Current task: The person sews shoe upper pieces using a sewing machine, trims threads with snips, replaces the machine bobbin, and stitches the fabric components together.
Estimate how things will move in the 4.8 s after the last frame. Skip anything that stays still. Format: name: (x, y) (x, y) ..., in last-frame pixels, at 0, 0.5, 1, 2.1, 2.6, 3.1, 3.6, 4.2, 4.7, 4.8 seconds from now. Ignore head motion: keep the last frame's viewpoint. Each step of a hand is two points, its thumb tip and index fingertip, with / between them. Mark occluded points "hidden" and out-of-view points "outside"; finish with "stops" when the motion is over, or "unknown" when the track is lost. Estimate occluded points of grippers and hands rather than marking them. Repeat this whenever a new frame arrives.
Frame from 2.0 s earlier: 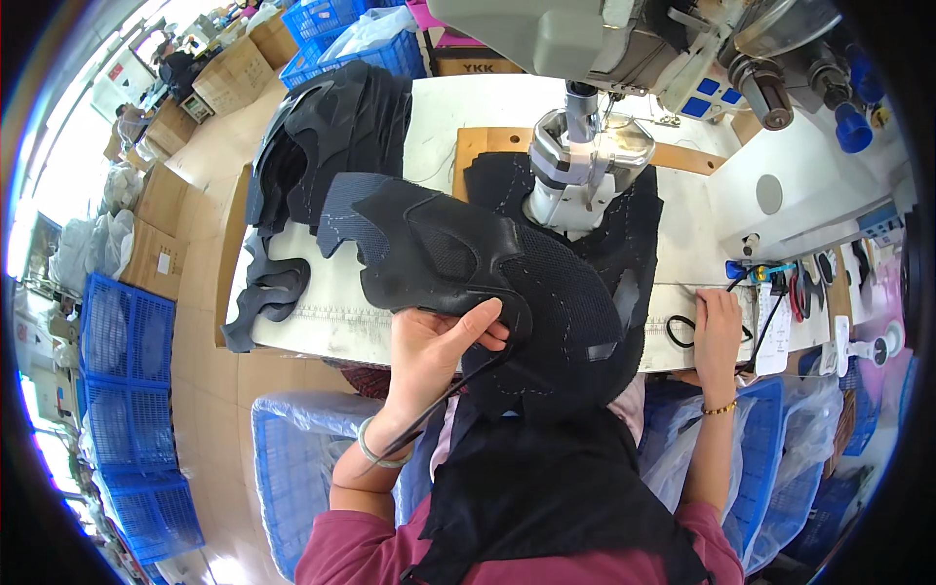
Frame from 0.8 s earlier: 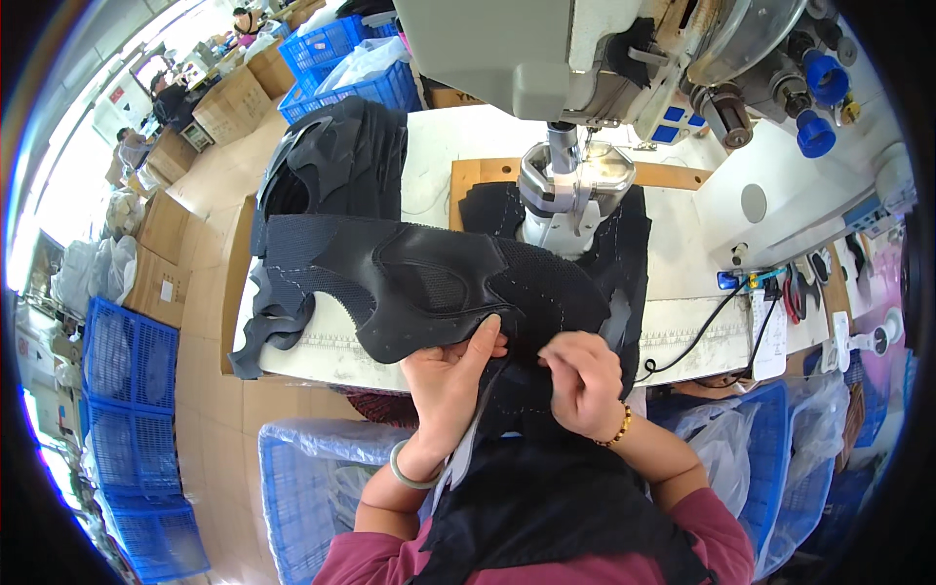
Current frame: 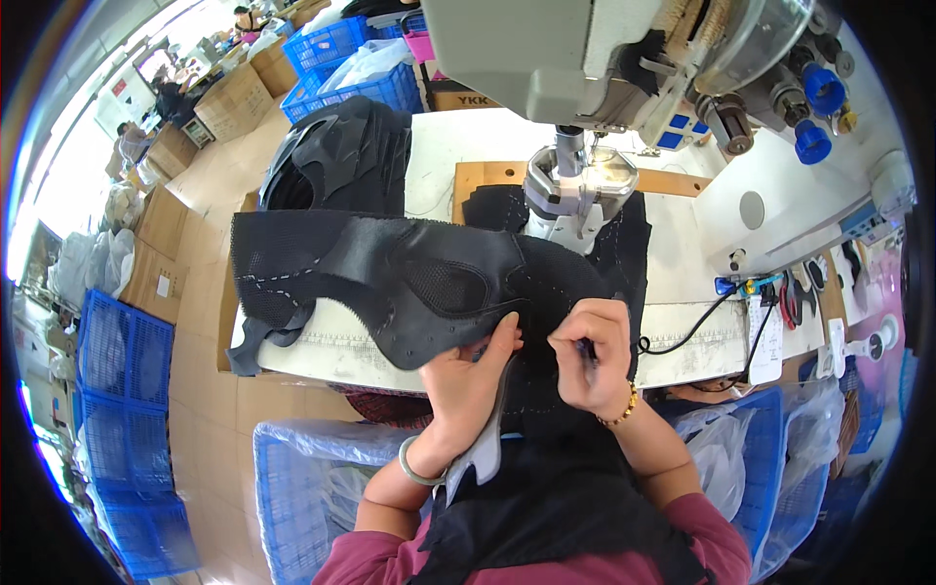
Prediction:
black mesh shoe upper with overlay: (468, 290) (473, 286) (479, 287) (473, 281) (482, 284) (476, 281) (465, 300) (465, 293) (310, 337) (241, 317)
blue-handled thread snips: (585, 348) (559, 329) (565, 319) (602, 326) (553, 312) (584, 305) (589, 296) (565, 294) (682, 320) (698, 326)
left hand: (511, 326)/(504, 314) (509, 323)/(499, 307) (516, 330)/(509, 314) (505, 320)/(503, 311) (499, 326)/(503, 314) (497, 324)/(504, 316) (492, 351)/(493, 336) (488, 343)/(490, 331) (276, 387)/(252, 366) (196, 368)/(191, 356)
right hand: (557, 329)/(559, 328) (549, 338)/(544, 355) (555, 331)/(545, 334) (564, 335)/(585, 293) (544, 337)/(558, 296) (562, 325)/(586, 286) (561, 321)/(571, 269) (518, 332)/(516, 301) (667, 340)/(680, 312) (686, 338)/(702, 318)

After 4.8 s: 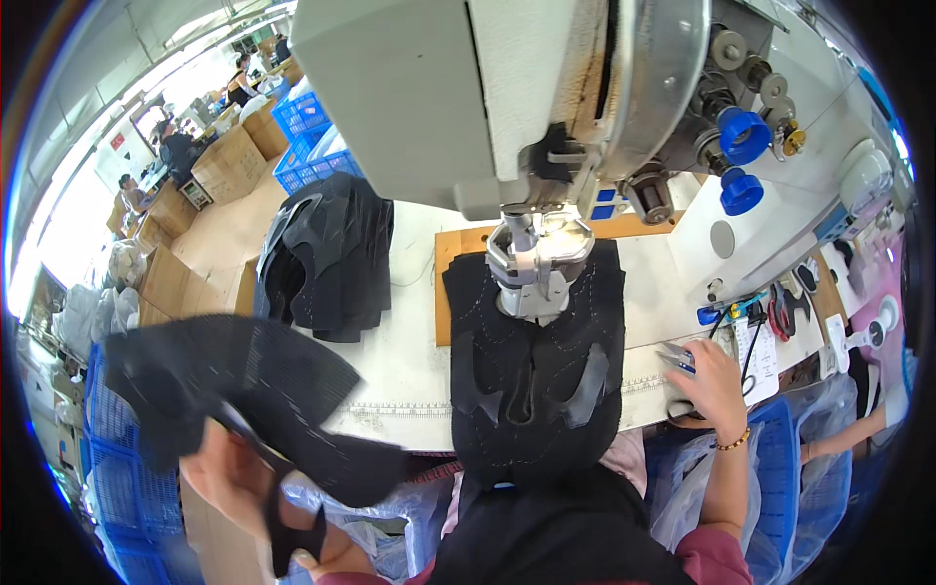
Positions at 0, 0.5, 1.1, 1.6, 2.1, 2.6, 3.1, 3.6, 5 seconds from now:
black mesh shoe upper with overlay: (249, 388) (513, 294) (525, 303) (536, 284) (538, 291) (543, 292) stops
blue-handled thread snips: (682, 360) (695, 335) stops
left hand: (213, 429)/(207, 418) (478, 292)/(483, 308) (455, 286)/(461, 275) (508, 344)/(526, 260) (479, 328)/(530, 275) (489, 332)/(536, 276) (488, 328)/(533, 274) (486, 330)/(532, 279) (487, 329)/(541, 275)
right hand: (670, 373)/(684, 351) (549, 282)/(532, 309) (571, 280)/(546, 288) (564, 278)/(534, 290) (855, 325)/(849, 309) unknown

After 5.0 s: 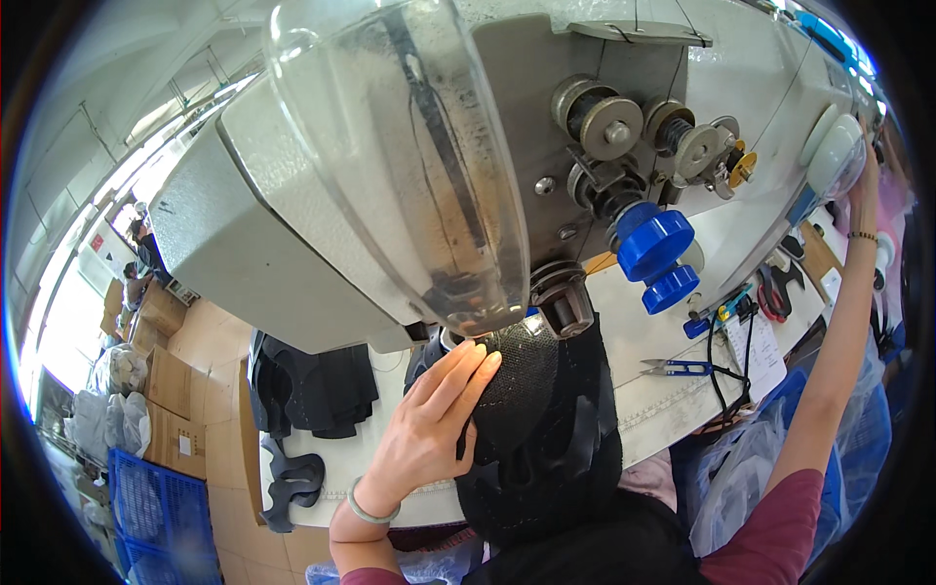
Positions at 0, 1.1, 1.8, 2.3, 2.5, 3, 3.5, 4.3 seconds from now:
left hand: (461, 420)/(499, 362) (467, 424)/(497, 354) (471, 426)/(488, 359) (469, 423)/(490, 360) (469, 423)/(495, 361) (510, 466)/(491, 370) (513, 461)/(485, 362) (495, 359)/(489, 350)
right hand: (861, 123)/(853, 114) (873, 176)/(874, 164) (536, 245)/(532, 243) (525, 274)/(520, 263) (555, 279)/(557, 264) (529, 299)/(532, 278) (531, 309)/(538, 298) (657, 388)/(656, 365)

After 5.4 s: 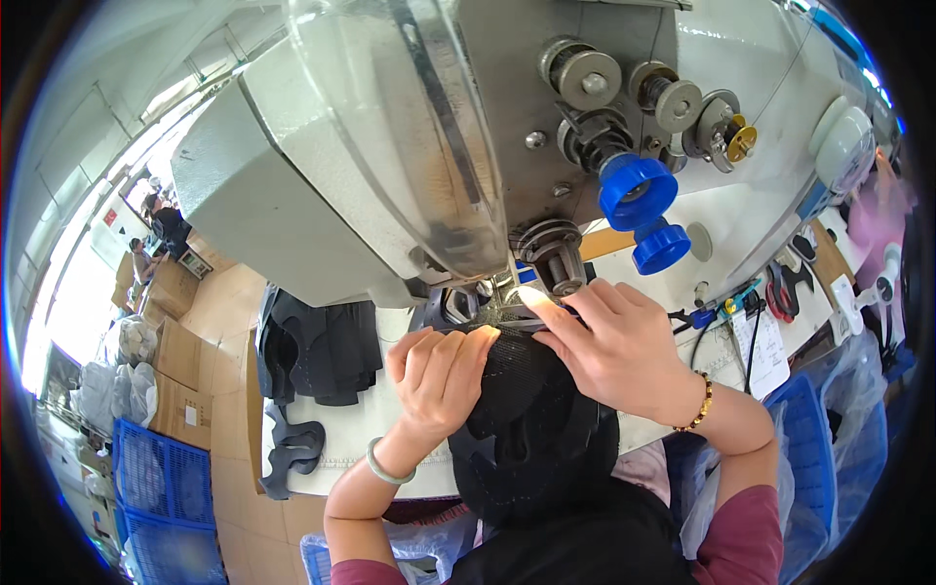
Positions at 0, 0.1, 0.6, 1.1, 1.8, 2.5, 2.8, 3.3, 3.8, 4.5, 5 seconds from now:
blue-handled thread snips: (526, 316) (516, 316) (523, 312) (507, 320) (649, 370) (655, 376) (657, 379) stops
left hand: (485, 339)/(477, 333) (483, 341)/(478, 333) (477, 340)/(456, 322) (471, 332)/(463, 322) (491, 423)/(472, 334) (463, 379)/(483, 326) (463, 358)/(482, 322) (466, 352)/(481, 321) (476, 349)/(487, 316) (469, 351)/(480, 319) (468, 354)/(483, 319)
right hand: (550, 337)/(537, 297) (535, 336)/(517, 302) (549, 327)/(553, 305) (547, 344)/(534, 320) (641, 387)/(657, 359) (539, 339)/(518, 321) (547, 334)/(518, 321) (838, 300)/(833, 288) (880, 161)/(873, 146) unknown

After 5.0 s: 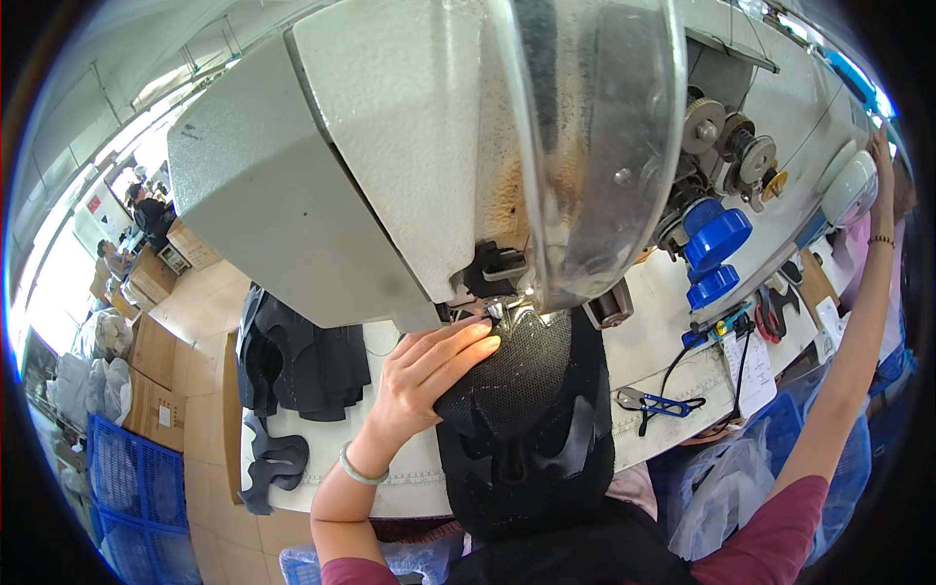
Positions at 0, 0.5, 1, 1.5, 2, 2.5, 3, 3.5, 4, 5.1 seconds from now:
left hand: (473, 374)/(493, 339) (471, 371)/(490, 335) (466, 367)/(487, 333) (468, 367)/(486, 335) (470, 372)/(485, 332) (471, 371)/(486, 330) (472, 371)/(482, 330) (468, 372)/(481, 330) (466, 375)/(485, 327) (451, 373)/(486, 324)
right hand: (882, 146)/(877, 136) (877, 158)/(870, 145) (872, 151)/(863, 137) (874, 134)/(865, 123) (868, 142)/(857, 129) (881, 148)/(874, 136) (867, 139)/(858, 128) (867, 153)/(858, 140) (872, 140)/(862, 127) (868, 148)/(860, 134)

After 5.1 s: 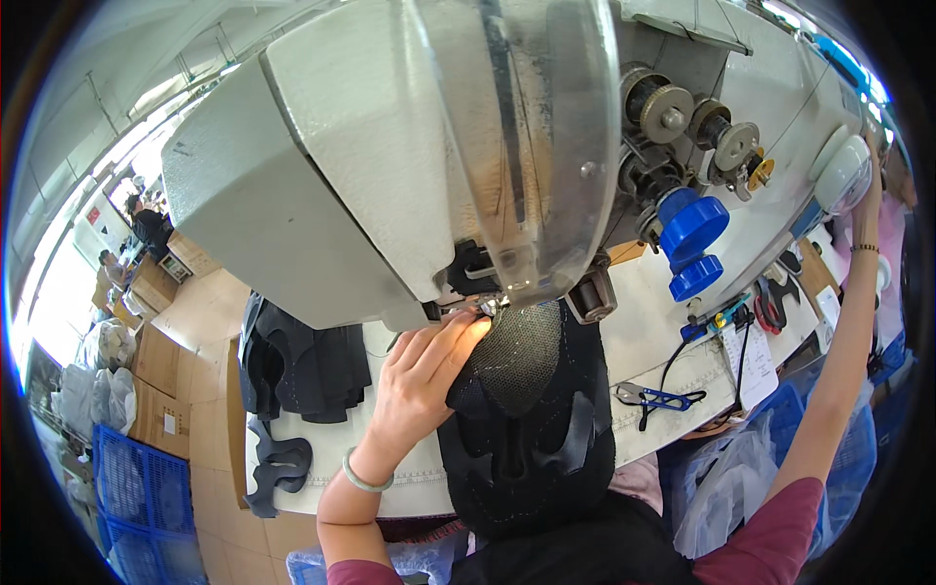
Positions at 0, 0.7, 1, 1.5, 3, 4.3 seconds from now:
right hand: (865, 135)/(856, 120) (861, 124)/(851, 117) (863, 129)/(853, 116) (875, 178)/(872, 165) (477, 424)/(478, 411) (480, 400)/(473, 401)

